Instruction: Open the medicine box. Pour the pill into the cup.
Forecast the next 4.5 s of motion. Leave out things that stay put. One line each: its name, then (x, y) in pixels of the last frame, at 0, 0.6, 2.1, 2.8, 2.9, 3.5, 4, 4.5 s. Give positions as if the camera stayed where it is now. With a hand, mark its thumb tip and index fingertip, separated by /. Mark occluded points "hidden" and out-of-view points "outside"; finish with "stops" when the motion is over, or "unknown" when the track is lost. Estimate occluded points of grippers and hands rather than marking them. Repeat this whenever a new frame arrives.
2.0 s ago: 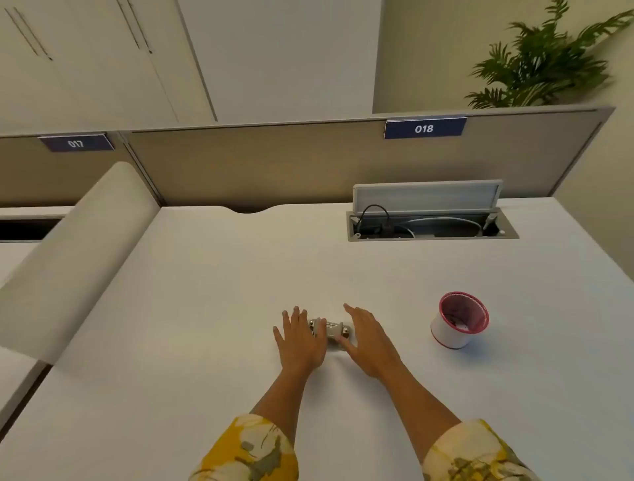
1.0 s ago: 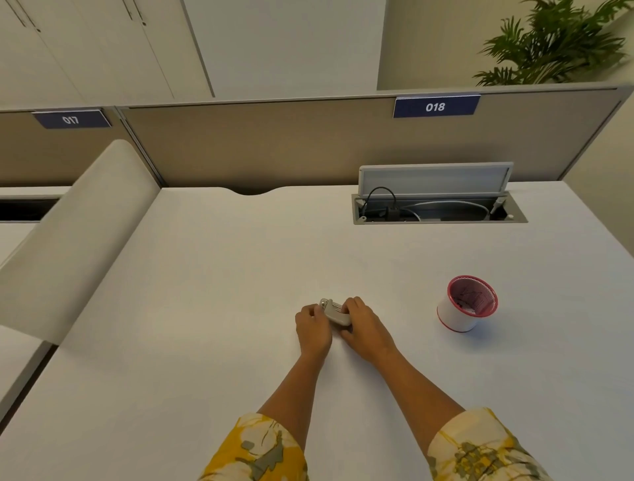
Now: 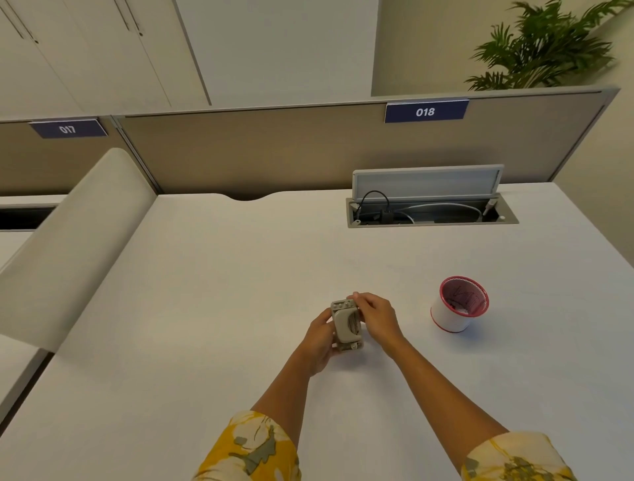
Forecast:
grey hole punch body: (347, 324) (349, 328) (357, 304) (369, 281) (370, 281) (374, 280) (380, 278) (390, 310)
clear plastic tray: hidden hidden hidden hidden (356, 287) (356, 293) (358, 295) (341, 301)
left hand: (344, 323)/(352, 308) (348, 327)/(357, 310) (338, 298)/(360, 300) (350, 295)/(369, 290) (352, 294)/(369, 290) (345, 296)/(356, 290) (343, 299)/(357, 295) (326, 307)/(341, 305)
right hand: (356, 295)/(347, 299) (359, 301)/(353, 308) (344, 310)/(355, 282) (361, 271)/(373, 258) (363, 270)/(372, 259) (380, 274)/(381, 263) (394, 270)/(378, 263) (397, 310)/(389, 315)

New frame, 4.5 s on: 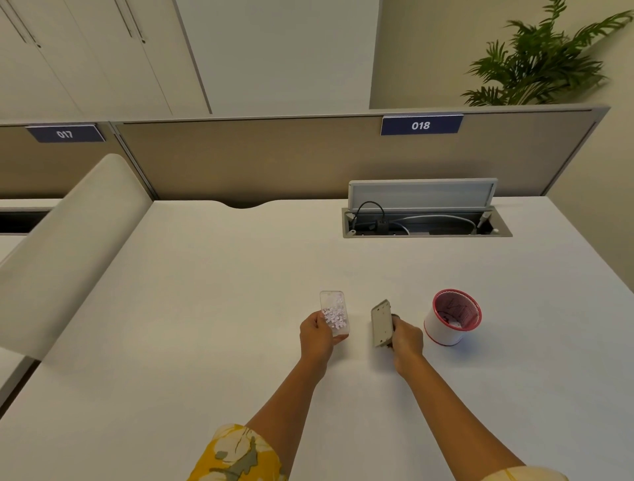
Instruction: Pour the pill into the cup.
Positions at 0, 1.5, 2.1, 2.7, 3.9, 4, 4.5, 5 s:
grey hole punch body: (382, 323) (396, 344) stops
clear plastic tray: (334, 312) (387, 286) (449, 292) (476, 315) (456, 307) (457, 312) (466, 306) (464, 295)
left hand: (319, 319)/(334, 316) (374, 294)/(378, 290) (422, 298)/(429, 291) (443, 332)/(442, 301) (445, 340)/(449, 307) (444, 340)/(448, 307) (445, 342)/(448, 309) (442, 320)/(436, 297)
right hand: (390, 322)/(382, 327) (410, 302)/(405, 297) (476, 307)/(476, 306) (507, 310)/(503, 310) (468, 331)/(472, 311) (468, 330)/(472, 310) (480, 309)/(484, 298) (495, 301)/(497, 296)

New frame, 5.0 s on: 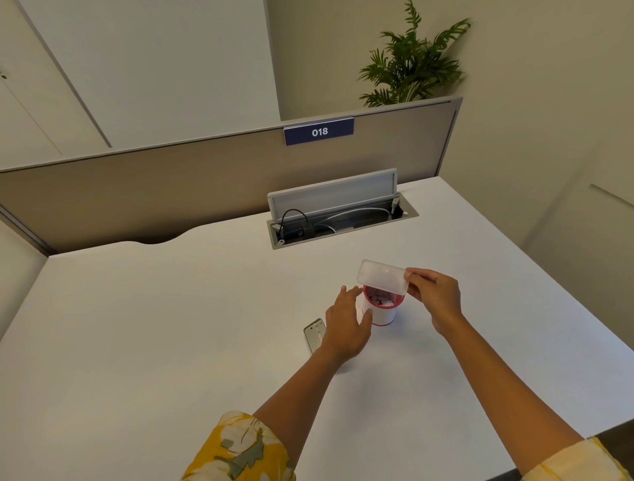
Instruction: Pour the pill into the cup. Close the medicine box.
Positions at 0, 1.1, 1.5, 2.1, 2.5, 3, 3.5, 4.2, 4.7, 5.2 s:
grey hole punch body: (316, 336) (310, 343) (291, 333) (280, 324) (280, 324) (284, 320) (291, 319) (291, 328) (295, 328) (299, 329)
clear plastic tray: (382, 277) (277, 338) (277, 347) hidden hidden hidden hidden hidden hidden hidden
left hand: (368, 305)/(360, 285) (287, 336)/(289, 328) (254, 334)/(279, 328) (284, 332)/(292, 320) (288, 330)/(293, 319) (286, 324)/(295, 316) (277, 322)/(296, 315) (284, 327)/(293, 316) (280, 325)/(300, 318) (286, 331)/(302, 321)
right hand: (406, 275)/(408, 271) (316, 343)/(328, 332) (304, 331)/(309, 323) (292, 342)/(289, 323) (292, 342)/(291, 323) (298, 340)/(295, 320) (302, 347)/(298, 322) (297, 339)/(303, 306) (297, 341)/(309, 314) (297, 327)/(311, 314)

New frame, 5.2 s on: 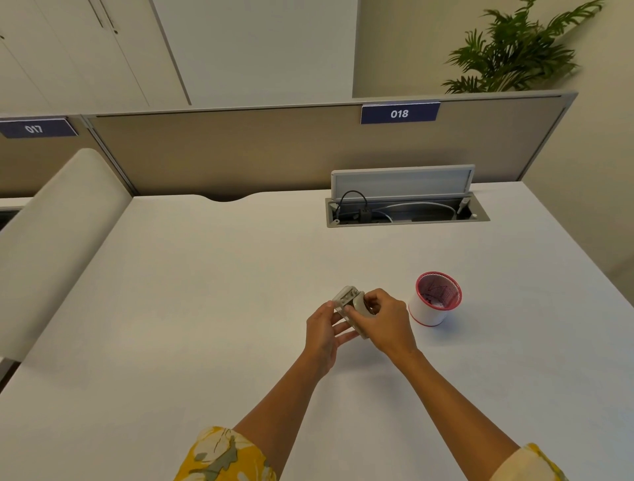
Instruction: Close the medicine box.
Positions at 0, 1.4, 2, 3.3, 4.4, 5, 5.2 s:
grey hole punch body: (355, 307) (352, 304) (347, 313) (351, 312) (346, 294) (353, 307) (341, 297)
left hand: (332, 308)/(349, 302) (337, 300)/(350, 298) (336, 299)/(350, 306) (329, 302)/(343, 305) (329, 299)/(341, 294) (344, 305)/(354, 299) (336, 298)/(342, 288)
right hand: (345, 306)/(360, 297) (344, 316)/(352, 292) (351, 330)/(349, 298) (371, 297)/(369, 296) (367, 295)/(368, 290) (360, 288)/(356, 283) (353, 311)/(348, 299)

